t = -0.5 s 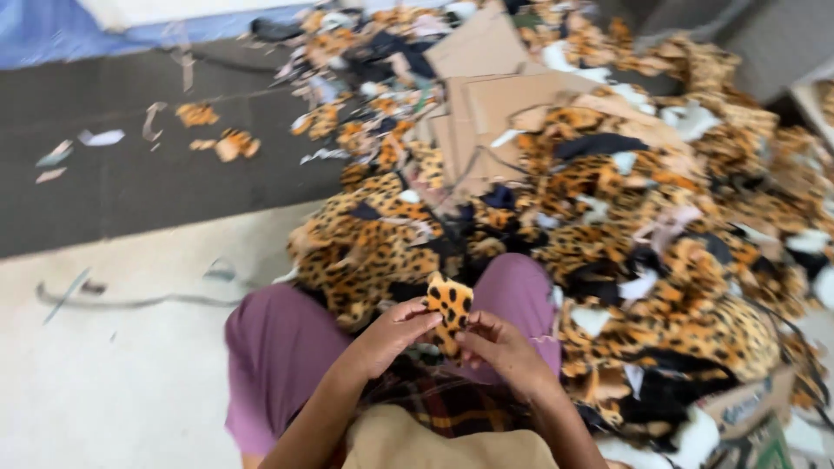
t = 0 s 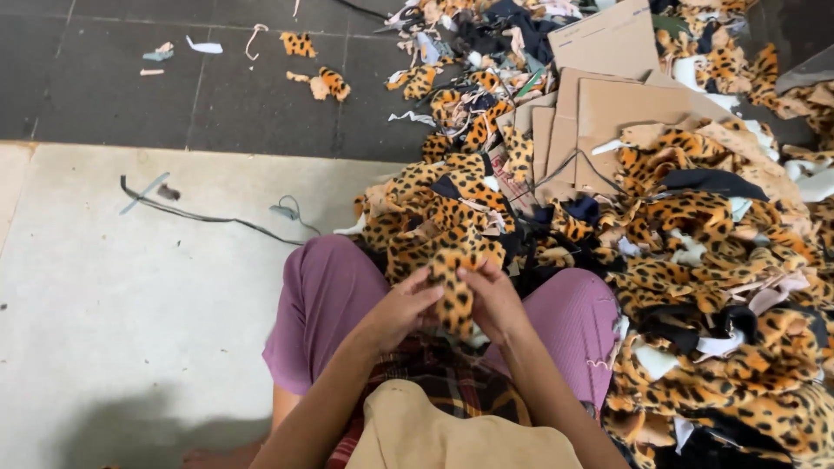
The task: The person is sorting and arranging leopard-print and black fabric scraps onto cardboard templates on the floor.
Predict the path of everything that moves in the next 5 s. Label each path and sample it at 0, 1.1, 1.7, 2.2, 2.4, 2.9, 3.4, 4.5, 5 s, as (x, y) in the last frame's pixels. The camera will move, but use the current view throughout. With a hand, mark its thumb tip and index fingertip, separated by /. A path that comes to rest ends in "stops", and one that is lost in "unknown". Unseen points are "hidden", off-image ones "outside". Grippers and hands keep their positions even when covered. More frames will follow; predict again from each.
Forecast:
long black fabric scrap: (727, 440) (727, 440) (727, 440) (727, 440) (727, 440) (723, 449) (638, 343) (494, 223) (415, 176)
left hand: (449, 289)/(446, 268) (422, 268)/(414, 229) (425, 289)/(418, 237) (580, 363)/(629, 318) (642, 434)/(703, 416) (647, 468)/(689, 432) (621, 347)/(633, 281) (373, 201)/(380, 191) (320, 196)/(324, 182)
right hand: (450, 270)/(460, 265) (420, 239)/(418, 210) (418, 241)/(416, 211) (618, 326)/(644, 299) (684, 429)/(721, 411) outside/(716, 458) (626, 323)/(628, 297) (539, 210)/(543, 202) (438, 145)/(440, 137)

